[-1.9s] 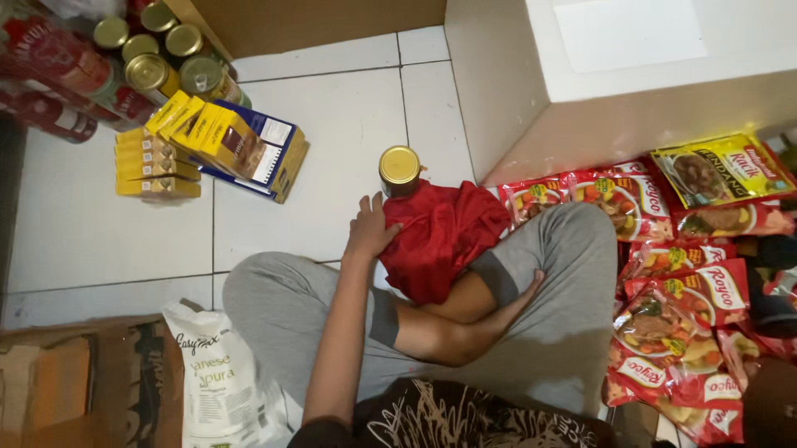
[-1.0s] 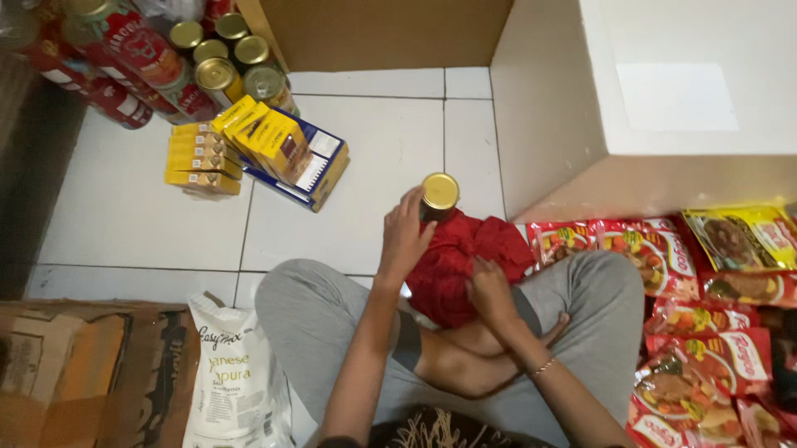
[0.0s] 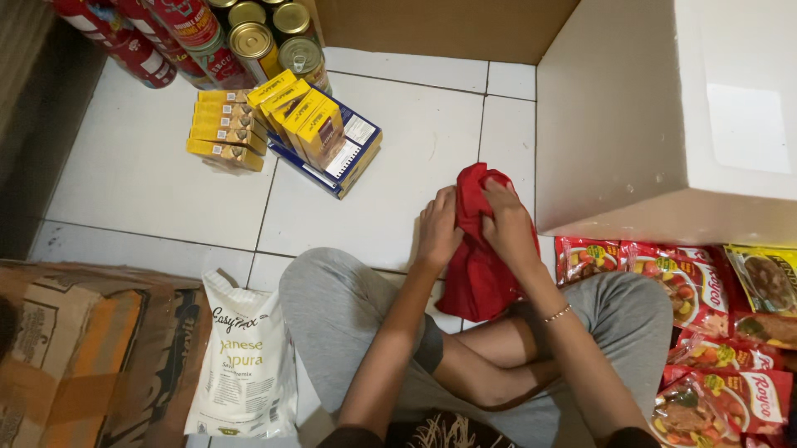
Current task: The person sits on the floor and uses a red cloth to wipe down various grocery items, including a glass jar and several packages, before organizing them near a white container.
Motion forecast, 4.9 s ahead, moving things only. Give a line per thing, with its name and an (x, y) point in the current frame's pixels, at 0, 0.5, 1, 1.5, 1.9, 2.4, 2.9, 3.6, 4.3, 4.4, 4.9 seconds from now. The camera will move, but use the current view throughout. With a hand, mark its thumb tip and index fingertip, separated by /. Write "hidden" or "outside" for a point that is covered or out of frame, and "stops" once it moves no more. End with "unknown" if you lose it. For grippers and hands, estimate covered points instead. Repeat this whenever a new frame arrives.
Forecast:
glass sauce jar with gold lid and green label: (480, 215) (487, 223) (469, 211) (468, 208) (458, 209) (460, 201) (462, 205) (472, 207) stops
red cloth: (486, 246) (521, 266) (545, 273) (559, 264) (514, 248) (512, 245) (510, 245) (510, 255) (545, 287) stops
left hand: (465, 226)/(466, 191) (485, 256)/(498, 207) (484, 238)/(458, 203) (483, 235)/(451, 185) (469, 236)/(453, 182) (473, 228)/(457, 184) (475, 230)/(458, 184) (485, 232)/(477, 187) (492, 231)/(478, 221) (470, 214)/(466, 215) (434, 197)/(423, 195)
right hand: (488, 217)/(480, 198) (574, 255)/(568, 249) (657, 281)/(637, 285) (634, 273)/(678, 248) (486, 240)/(462, 207) (490, 245)/(458, 220) (498, 248)/(468, 221) (558, 268)/(554, 230) (623, 326)/(612, 320) (631, 327)/(626, 319) (633, 334)/(631, 333)

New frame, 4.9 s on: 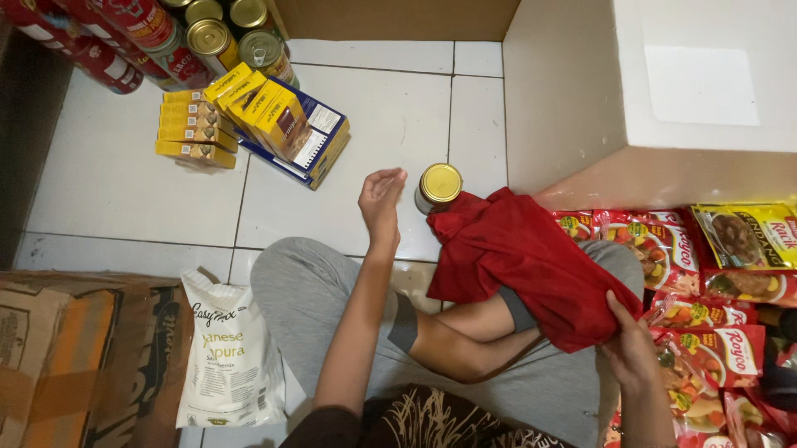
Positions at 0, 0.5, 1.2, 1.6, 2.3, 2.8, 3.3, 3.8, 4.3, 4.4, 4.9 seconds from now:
glass sauce jar with gold lid and green label: (437, 189) (437, 189) (437, 189) (437, 189) (441, 193) (429, 194) (417, 195) (419, 219) (422, 222) (428, 219) (427, 210)
red cloth: (528, 261) (528, 262) (529, 262) (529, 261) (541, 258) (462, 235) (462, 238) (463, 243) (469, 244) stops
left hand: (403, 180)/(394, 179) (390, 178)/(398, 185) (382, 181)/(397, 178) (398, 187)/(415, 197) (447, 203)/(441, 183) (396, 194)/(436, 198) (413, 191)/(435, 186) (412, 217)/(445, 210) (406, 207)/(429, 209) (414, 205)/(429, 211) (440, 219)/(439, 206)
right hand: (610, 301)/(609, 300) (618, 300)/(604, 296) (618, 301)/(605, 297) (618, 301)/(602, 293) (618, 313)/(609, 290) (434, 246)/(431, 211) (414, 256)/(419, 243) (446, 238)/(443, 218) (464, 225)/(471, 225) (449, 207)/(462, 214) (446, 239)/(446, 217)

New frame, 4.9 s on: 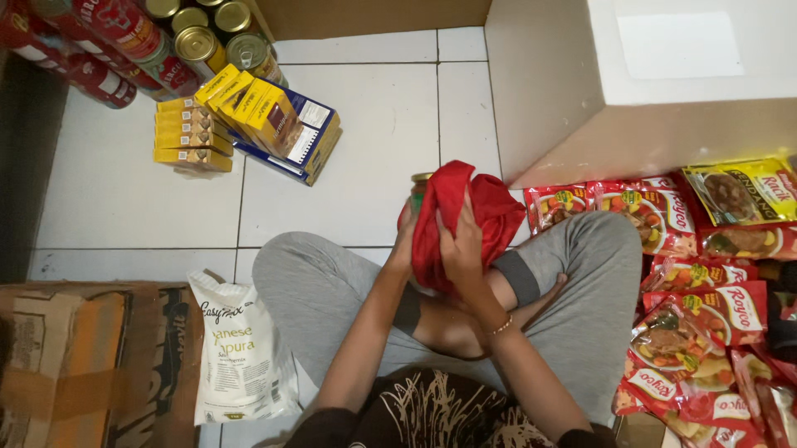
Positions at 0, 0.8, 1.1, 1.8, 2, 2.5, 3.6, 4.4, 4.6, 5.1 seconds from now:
left hand: (434, 204)/(433, 193) (402, 189)/(425, 190) (434, 204)/(437, 192) (418, 188)/(429, 187) (410, 190)/(430, 188) (410, 189)/(427, 189) (431, 202)/(415, 188) (412, 191)/(428, 195) (402, 189)/(418, 190) (400, 193)/(419, 195)
right hand: (441, 223)/(440, 201) (473, 248)/(493, 235) (440, 236)/(433, 210) (434, 227)/(442, 197) (453, 198)/(444, 206) (438, 223)/(446, 200) (445, 211)/(447, 198) (436, 226)/(457, 198) (450, 200)/(455, 213) (430, 217)/(429, 203)

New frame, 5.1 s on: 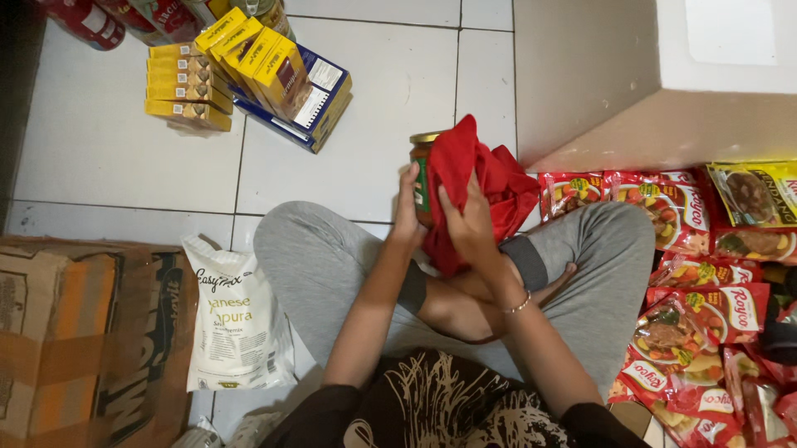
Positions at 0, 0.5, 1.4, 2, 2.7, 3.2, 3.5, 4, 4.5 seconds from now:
red cloth: (481, 189) (482, 194) (482, 207) (539, 219) (484, 207) stops
left hand: (412, 166)/(431, 169) (414, 159)/(436, 162) (445, 178)/(413, 143) (384, 161)/(422, 153) (388, 161)/(418, 175) (396, 162)/(426, 181) (394, 163)/(419, 182) (404, 163)/(428, 182) (411, 160)/(427, 181)
right hand: (443, 194)/(443, 178) (435, 217)/(452, 198) (467, 196)/(448, 193) (652, 225)/(652, 200) (444, 256)/(455, 223) (462, 243)/(466, 219) (459, 248)/(460, 224) (476, 243)/(480, 215) (464, 244)/(462, 236)

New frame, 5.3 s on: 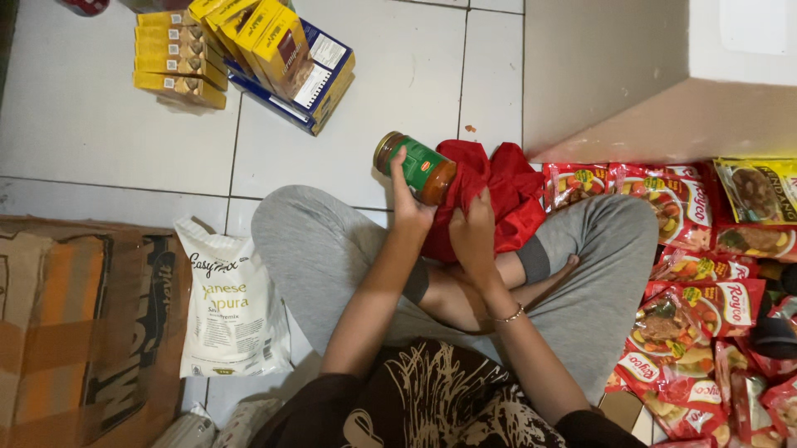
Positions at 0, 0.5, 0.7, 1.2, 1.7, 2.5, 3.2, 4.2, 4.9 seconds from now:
glass sauce jar with gold lid and green label: (416, 168) (423, 157) (426, 155) (445, 155) (447, 178) (456, 175) (469, 199) (441, 173) (440, 180)
red cloth: (488, 197) (487, 203) (485, 208) (494, 194) (495, 208) (501, 188) (506, 179) (496, 178) (501, 191)
left hand: (407, 149)/(425, 163) (416, 142)/(422, 145) (421, 143)/(427, 143) (426, 152)/(443, 160) (428, 157)/(452, 166) (450, 167)/(461, 153) (454, 167)/(478, 173) (431, 164)/(452, 169) (421, 171)/(447, 166)
right hand: (460, 215)/(463, 196) (449, 219)/(457, 208) (459, 233)/(463, 219) (432, 213)/(439, 208) (472, 171)/(459, 176) (473, 197)/(474, 177) (511, 168)/(495, 169) (466, 180)/(461, 166) (471, 184)/(465, 217)

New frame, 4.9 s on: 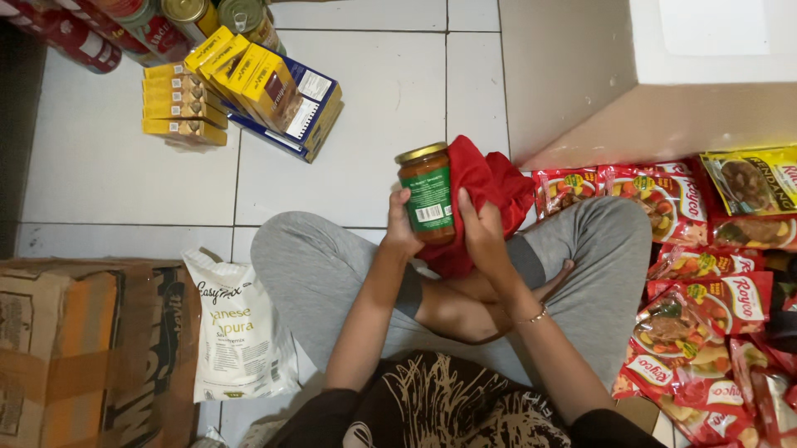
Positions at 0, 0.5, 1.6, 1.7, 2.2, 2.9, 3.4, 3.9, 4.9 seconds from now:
glass sauce jar with gold lid and green label: (428, 193) (430, 204) (426, 164) (425, 175) (435, 191) (429, 182) (433, 179) (438, 181) (444, 203)
red cloth: (486, 199) (488, 200) (470, 199) (473, 194) (486, 207) (482, 207) (524, 189) (480, 189) (472, 187)
left hand: (409, 185)/(436, 178) (399, 187)/(437, 178) (417, 165)/(434, 166) (421, 180)/(431, 183) (404, 161)/(445, 161) (429, 192)/(422, 158) (457, 210)/(429, 160) (457, 204)/(442, 155) (450, 211)/(448, 173)
right hand: (456, 194)/(454, 226) (449, 216)/(446, 225) (447, 218)/(439, 191) (451, 201)/(443, 177) (475, 223)/(470, 250) (461, 205)/(451, 209) (552, 210)/(548, 197) (471, 213)/(475, 221) (466, 225)/(452, 199)

